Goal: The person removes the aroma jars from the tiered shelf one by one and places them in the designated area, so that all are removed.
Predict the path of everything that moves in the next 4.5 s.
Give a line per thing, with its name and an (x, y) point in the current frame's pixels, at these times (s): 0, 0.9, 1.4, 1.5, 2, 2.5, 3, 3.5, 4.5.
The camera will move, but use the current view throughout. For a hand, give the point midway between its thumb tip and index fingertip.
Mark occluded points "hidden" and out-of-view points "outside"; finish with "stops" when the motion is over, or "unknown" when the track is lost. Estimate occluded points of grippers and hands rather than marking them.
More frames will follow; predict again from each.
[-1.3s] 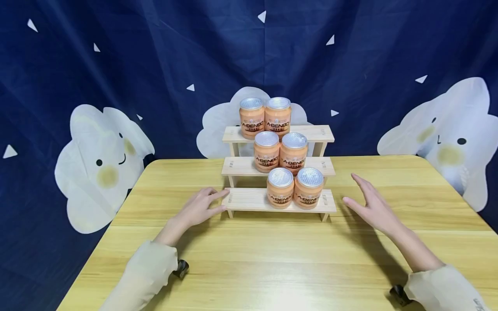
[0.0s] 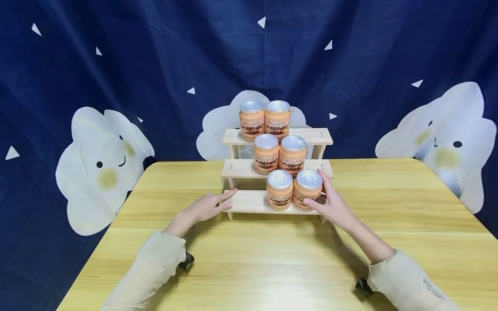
orange aroma jar with silver lid: (307, 190) (312, 191) (327, 196) (329, 197) (344, 197) (357, 196) (354, 193) (352, 192) (347, 185)
right hand: (311, 184) (315, 185) (331, 190) (334, 191) (351, 192) (363, 190) (359, 187) (355, 186) (352, 179)

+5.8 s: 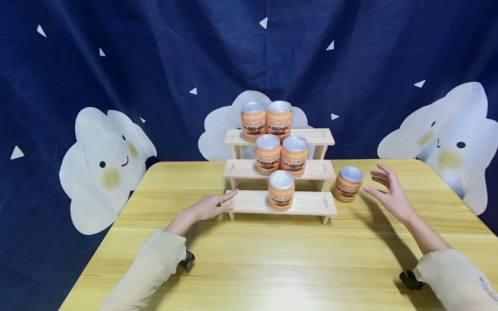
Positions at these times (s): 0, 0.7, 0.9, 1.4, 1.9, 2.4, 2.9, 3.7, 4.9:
orange aroma jar with silver lid: (281, 190) (281, 190) (281, 190) (281, 190) (281, 190) (281, 190) (281, 191) (290, 195) (346, 197)
right hand: (371, 175) (337, 179) (326, 181) (302, 187) (288, 187) (283, 184) (281, 185) (291, 190) (351, 192)

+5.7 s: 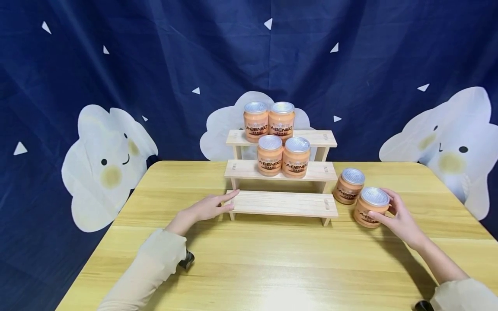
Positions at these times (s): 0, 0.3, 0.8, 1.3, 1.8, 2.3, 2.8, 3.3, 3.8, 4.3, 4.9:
orange aroma jar with silver lid: (371, 207) (373, 205) (374, 199) (376, 193) (375, 189) stops
right hand: (375, 201) (378, 199) (382, 194) (384, 187) (382, 184) (384, 183) (393, 177) (367, 164) (326, 154) (305, 150) (299, 149)

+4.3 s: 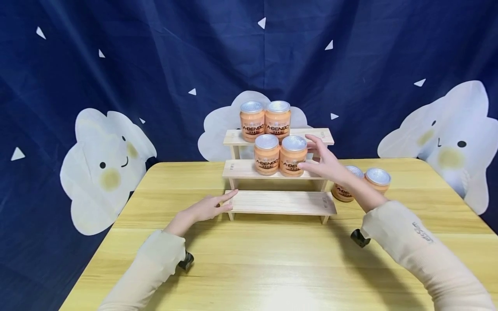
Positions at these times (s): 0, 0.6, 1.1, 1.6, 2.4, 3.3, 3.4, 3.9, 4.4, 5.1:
orange aroma jar with silver lid: (293, 156) (293, 156) (300, 158) (332, 164) (398, 162) (407, 185) (406, 186) (402, 188) stops
right hand: (302, 148) (295, 148) (302, 150) (337, 157) (405, 154) (413, 178) (411, 179) (408, 183) (406, 183) (416, 176)

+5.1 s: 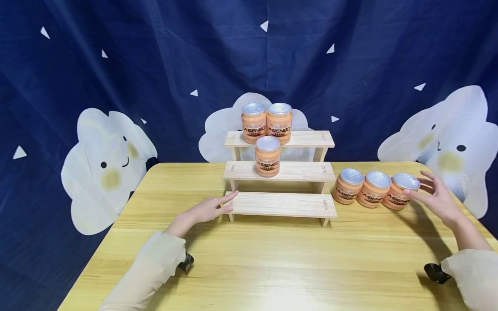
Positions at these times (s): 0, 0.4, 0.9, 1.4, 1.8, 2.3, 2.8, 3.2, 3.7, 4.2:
orange aroma jar with silver lid: (268, 156) (268, 156) (268, 156) (268, 156) (268, 156) (268, 156) (268, 156) (269, 157) (280, 160) (309, 165)
right hand: (416, 179) (425, 167) (367, 152) (319, 150) (295, 152) (275, 153) (267, 150) (267, 151) (280, 154) (312, 159)

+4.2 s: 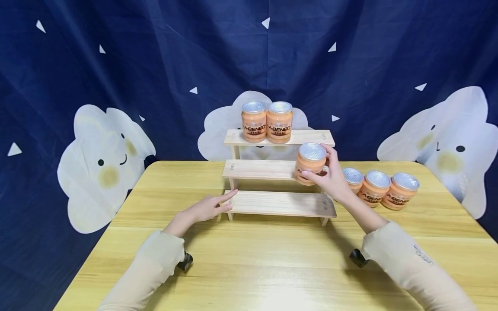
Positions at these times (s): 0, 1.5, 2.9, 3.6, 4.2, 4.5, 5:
orange aroma jar with silver lid: (310, 164) (358, 196) (353, 205) stops
right hand: (312, 159) (362, 192) (357, 203) (371, 192) (355, 154) (329, 146) (301, 131)

